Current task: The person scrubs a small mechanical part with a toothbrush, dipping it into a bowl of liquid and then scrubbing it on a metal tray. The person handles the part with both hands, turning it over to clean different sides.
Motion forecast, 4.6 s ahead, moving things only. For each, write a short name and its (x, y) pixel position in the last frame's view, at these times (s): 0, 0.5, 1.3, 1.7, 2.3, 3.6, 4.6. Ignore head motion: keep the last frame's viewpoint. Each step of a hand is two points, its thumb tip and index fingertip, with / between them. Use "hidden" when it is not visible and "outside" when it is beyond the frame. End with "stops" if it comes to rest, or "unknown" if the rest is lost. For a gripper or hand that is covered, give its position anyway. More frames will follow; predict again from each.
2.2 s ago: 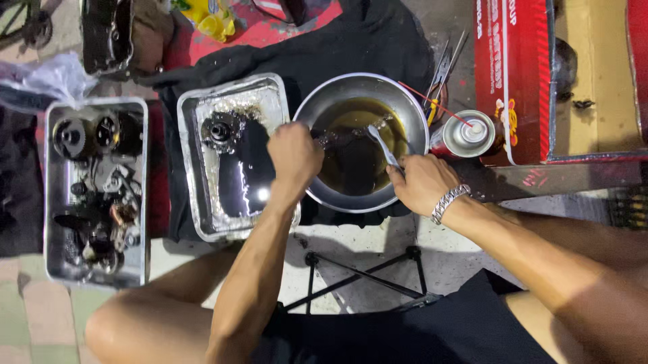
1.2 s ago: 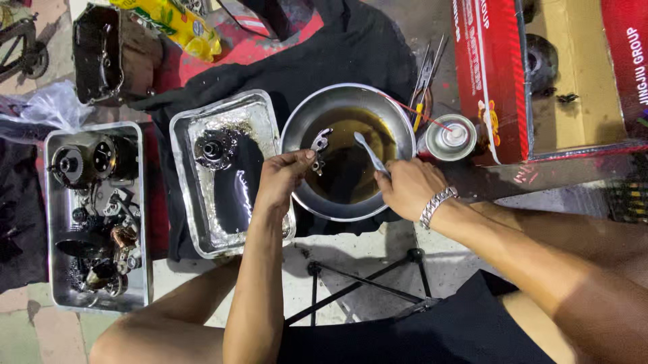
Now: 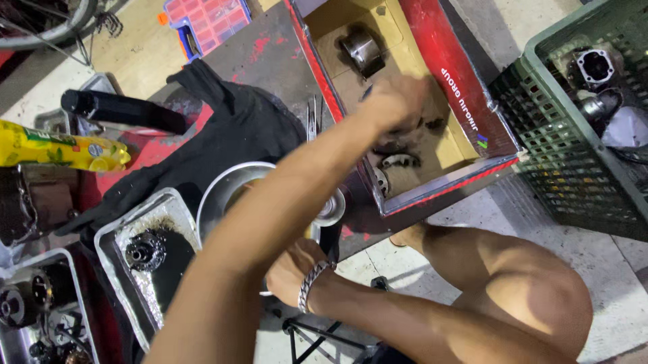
pale blue toothbrush: (313, 224) (347, 207) (252, 273) (255, 239) (239, 249) (229, 235) (229, 237)
round black oily gear: (144, 251) (144, 251) (218, 228) (210, 247) (194, 258) (176, 259) (174, 259)
left hand: (415, 119)/(410, 110) (245, 139)/(239, 131) (224, 227)/(219, 224) (233, 242)/(227, 233) (225, 248)/(217, 239) (213, 245)/(207, 239) (211, 244)/(208, 239)
right hand: (266, 265)/(273, 263) (352, 226)/(369, 229) (258, 296)/(275, 283) (264, 260)/(275, 248) (248, 269)/(252, 252) (246, 244)/(238, 229) (246, 251)/(243, 233)

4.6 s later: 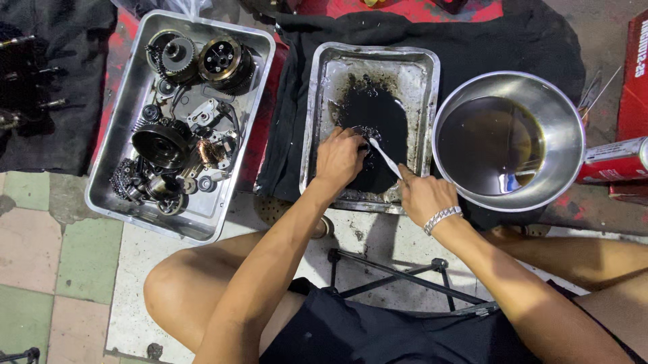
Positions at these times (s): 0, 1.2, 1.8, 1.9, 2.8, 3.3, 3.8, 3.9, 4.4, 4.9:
pale blue toothbrush: (387, 159) (382, 164) (378, 164) (376, 173) (380, 159) (382, 160) (380, 154) (377, 149) (379, 160) (374, 150)
right hand: (403, 183)/(401, 164) (389, 201)/(392, 174) (382, 194)/(384, 176) (381, 198)/(381, 177) (388, 194)/(390, 167) (402, 195)/(393, 168) (394, 188)/(390, 163) (390, 184)/(386, 160) (395, 191)/(389, 166) (387, 179)/(382, 157)

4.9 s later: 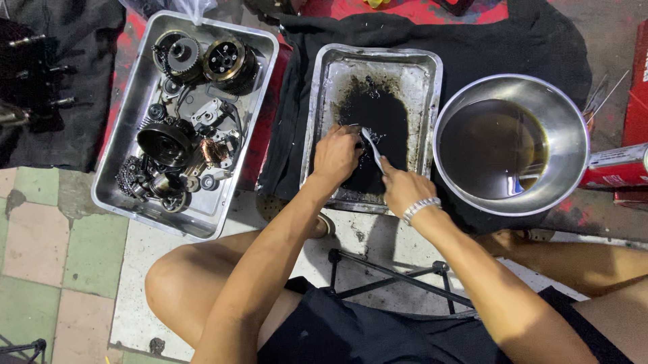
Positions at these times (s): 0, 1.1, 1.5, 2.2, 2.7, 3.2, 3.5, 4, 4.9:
pale blue toothbrush: (375, 151) (374, 150) (392, 161) (394, 164) (395, 167) (387, 169) (382, 165) (389, 151) (391, 155)
round black oily gear: (359, 141) (356, 143) (362, 139) (374, 132) (377, 149) (371, 148) stops
left hand: (360, 151)/(359, 142) (357, 153)/(356, 145) (370, 157)/(365, 155) (374, 152)/(374, 148) (375, 162)/(370, 157) stops
right hand: (387, 180)/(383, 158) (393, 193)/(387, 159) (405, 205)/(404, 180) unknown

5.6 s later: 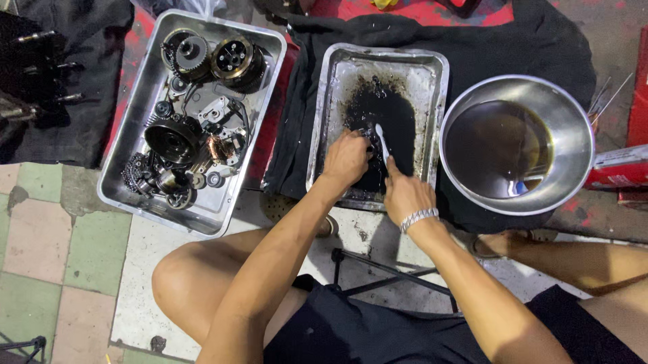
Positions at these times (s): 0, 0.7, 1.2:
pale blue toothbrush: (385, 148) (382, 144) (382, 161)
right hand: (388, 179)/(390, 155) (384, 182)/(389, 158) (378, 193)/(386, 171)

